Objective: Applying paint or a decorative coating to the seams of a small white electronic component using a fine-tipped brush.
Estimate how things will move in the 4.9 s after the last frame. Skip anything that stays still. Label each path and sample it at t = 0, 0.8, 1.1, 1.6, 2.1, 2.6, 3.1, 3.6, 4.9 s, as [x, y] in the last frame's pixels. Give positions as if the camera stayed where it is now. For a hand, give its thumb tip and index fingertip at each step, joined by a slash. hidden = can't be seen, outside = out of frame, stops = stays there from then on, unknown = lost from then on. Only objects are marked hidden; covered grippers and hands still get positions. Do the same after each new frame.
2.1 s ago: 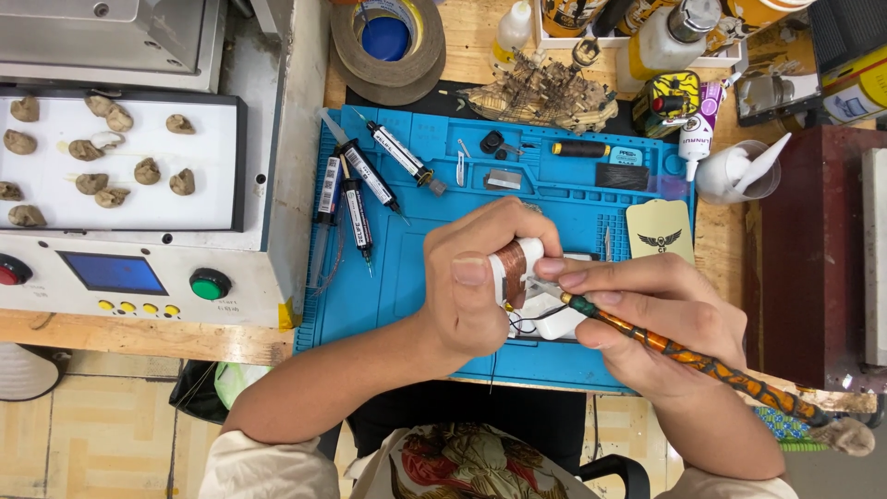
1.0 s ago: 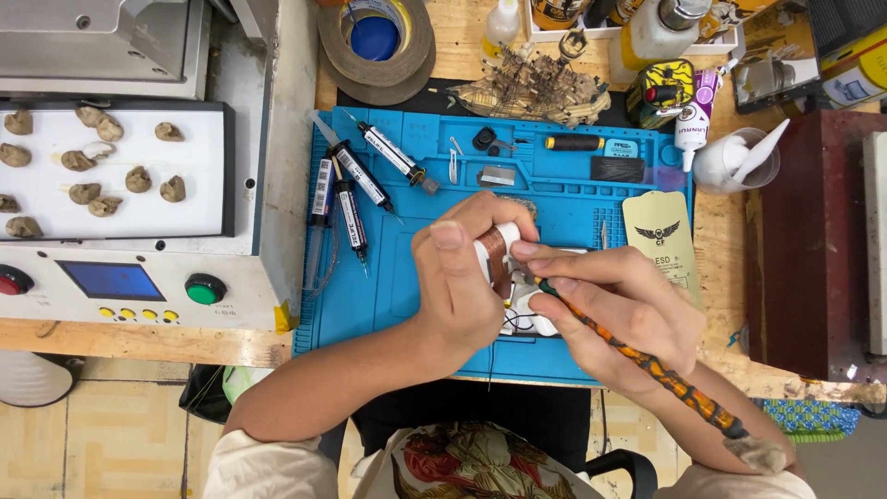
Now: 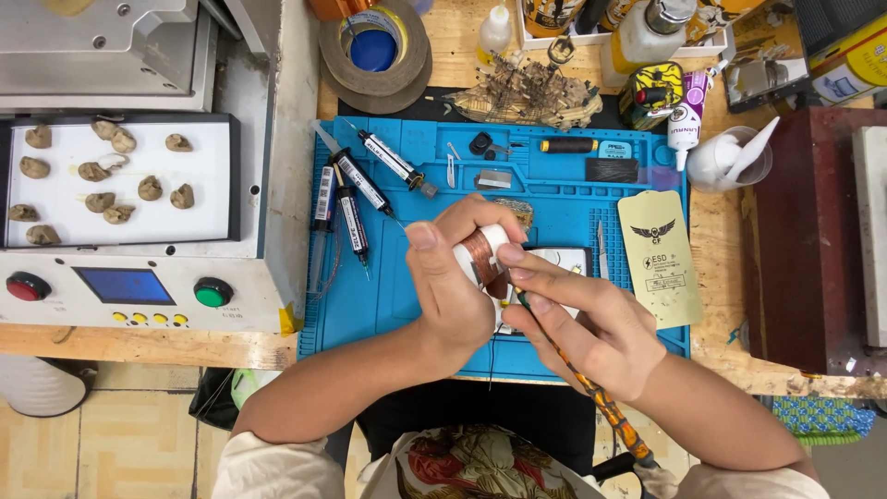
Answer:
white earbud case wrapped with copper wire: [481, 255] [480, 254] [479, 248] [494, 228] [510, 154] [501, 194] [489, 197] [481, 189] [502, 209]
orange and black patterned craft tool: [585, 381] [586, 380] [587, 371] [657, 288] [713, 134] [720, 116] [625, 300] [610, 274] [610, 274]
slim metal tool with yellow handle: [603, 258] [603, 258] [603, 258] [603, 258] [603, 258] [603, 258] [603, 258] [603, 258] [622, 240]
left hand: [419, 234]/[523, 247] [411, 230]/[521, 242] [412, 223]/[520, 239] [437, 166]/[539, 221] [497, 122]/[537, 92] [538, 215]/[527, 162] [535, 209]/[511, 157] [535, 208]/[508, 161] [544, 228]/[528, 174]
right hand: [528, 314]/[532, 282] [532, 307]/[514, 278] [509, 297]/[526, 282] [591, 285]/[597, 259] [745, 120]/[697, 99] [703, 111]/[665, 112] [610, 341]/[639, 380] [657, 287]/[667, 302] [625, 217]/[633, 211]

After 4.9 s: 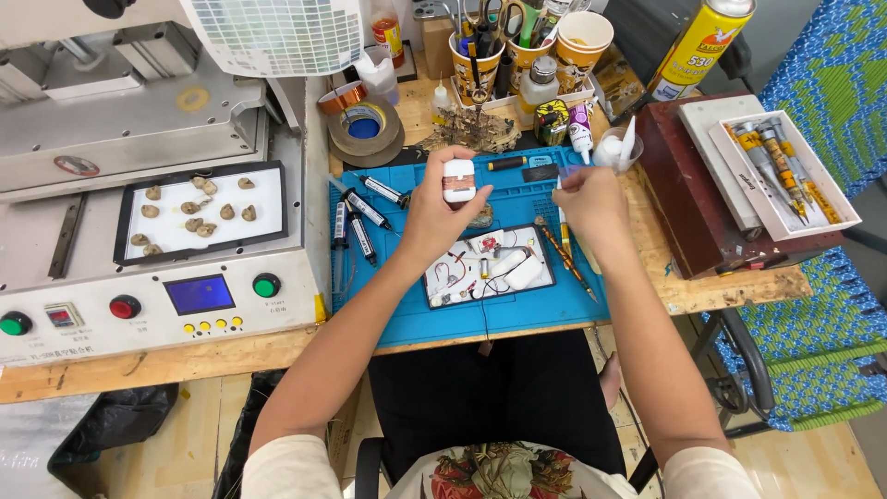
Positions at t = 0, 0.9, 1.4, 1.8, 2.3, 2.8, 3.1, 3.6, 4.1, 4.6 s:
white earbud case wrapped with copper wire: [459, 182] [463, 178] [480, 204] [471, 194] [472, 198] [472, 198] [472, 199] [473, 194] [475, 207] [471, 204]
slim metal tool with yellow handle: [563, 219] [594, 116] [571, 213] [566, 245] [561, 248] [556, 250] [554, 249] [554, 245] [564, 230] [542, 222]
left hand: [489, 188]/[469, 155] [492, 192]/[473, 152] [504, 218]/[493, 180] [479, 205]/[482, 177] [479, 208]/[488, 183] [482, 208]/[486, 183] [481, 209]/[487, 184] [484, 202]/[485, 174] [503, 220]/[496, 185] [497, 215]/[490, 184]
right hand: [555, 197]/[562, 195] [540, 119]/[529, 92] [529, 213]/[519, 199] [512, 246]/[503, 220] [504, 240]/[499, 217] [506, 242]/[498, 218] [504, 238]/[498, 216] [506, 234]/[497, 209] [502, 222]/[500, 202] [490, 205]/[484, 193]

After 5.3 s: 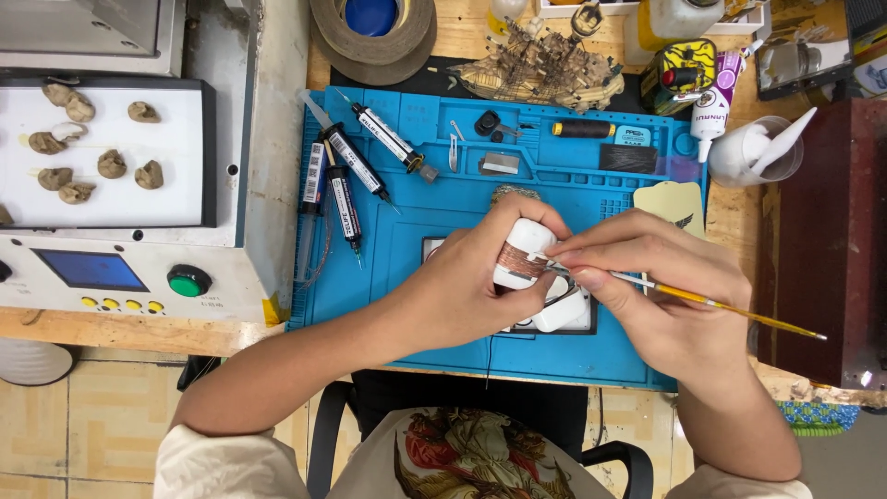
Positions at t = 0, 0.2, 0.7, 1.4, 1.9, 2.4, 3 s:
white earbud case wrapped with copper wire: [523, 255] [525, 258] [525, 263] [521, 263] [522, 260] [515, 232] [502, 193]
slim metal tool with yellow handle: [674, 291] [680, 287] [690, 282] [686, 322] [677, 321] [633, 328] [677, 239]
left hand: [555, 285]/[558, 239] [552, 292]/[560, 245] [540, 299]/[562, 254] [551, 303]/[561, 248] [556, 304]/[558, 247] [532, 263]/[549, 211] [534, 217]/[533, 169]
right hand: [574, 274]/[568, 263] [575, 276]/[567, 269] [581, 276]/[571, 275] [579, 292]/[577, 282] [575, 294]/[566, 278] [561, 267]/[551, 269] [675, 261]/[665, 280]

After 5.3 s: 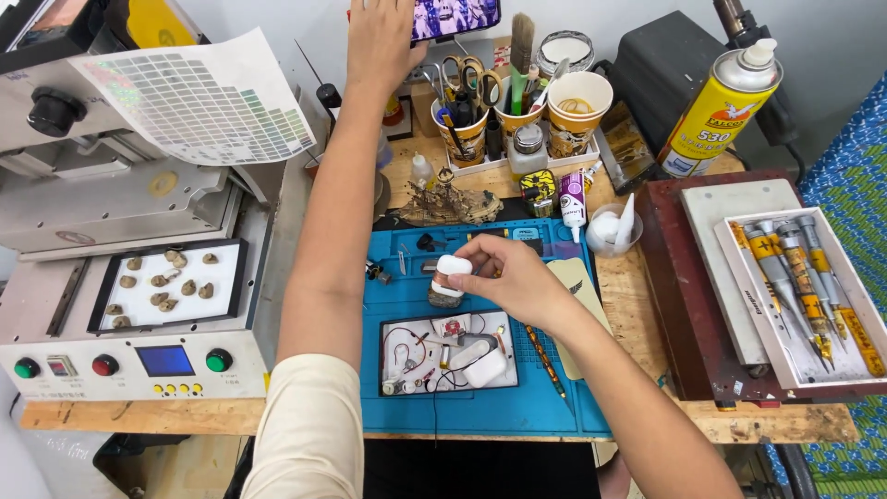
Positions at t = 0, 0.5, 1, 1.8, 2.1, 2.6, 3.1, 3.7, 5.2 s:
white earbud case wrapped with copper wire: [450, 276] [452, 276] [453, 273] [434, 280] [420, 286] [427, 287] [414, 284] [412, 284] [399, 321]
slim metal tool with yellow handle: hidden hidden hidden hidden [495, 291] [504, 289] [501, 262] [551, 242] [473, 347]
left hand: [427, 35]/outside [422, 33]/[418, 1] [414, 50]/outside [458, 301]/[441, 246] [440, 301]/[430, 253] [446, 303]/[437, 257] [439, 298]/[426, 251] [433, 298]/[412, 243] [427, 339]/[403, 283]
right hand: [449, 279]/[451, 269] [448, 280]/[452, 269] [450, 277]/[454, 265] [437, 281]/[441, 264] [487, 286]/[512, 284] [503, 293]/[521, 296] [505, 270]/[511, 272] [542, 226]/[494, 221] [423, 333]/[420, 332]

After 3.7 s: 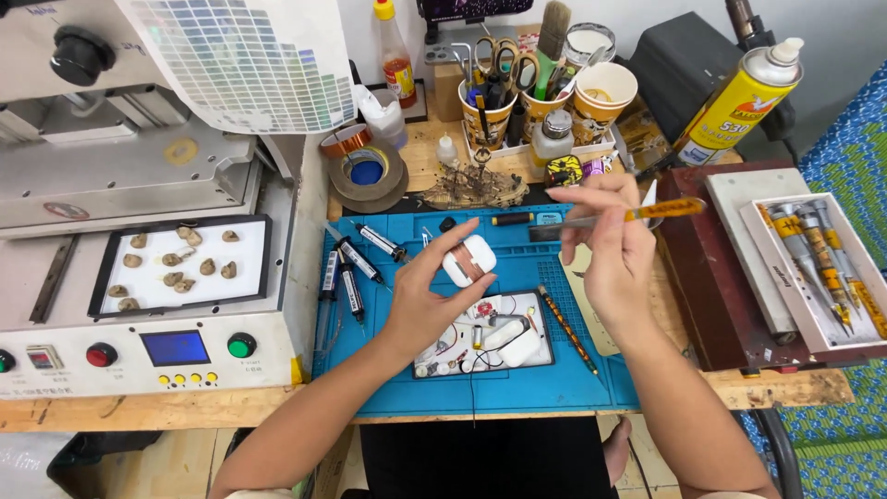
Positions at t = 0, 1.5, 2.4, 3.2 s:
white earbud case wrapped with copper wire: [468, 261] [466, 295] [466, 300] [464, 303]
slim metal tool with yellow handle: [624, 216] [568, 316] [563, 332] [564, 332]
left hand: [487, 275]/[472, 217] [493, 314]/[475, 256] [494, 320]/[477, 265] [494, 322]/[465, 276]
right hand: [618, 200]/[559, 197] [509, 304]/[500, 304] [504, 321]/[491, 320] [506, 320]/[495, 314]

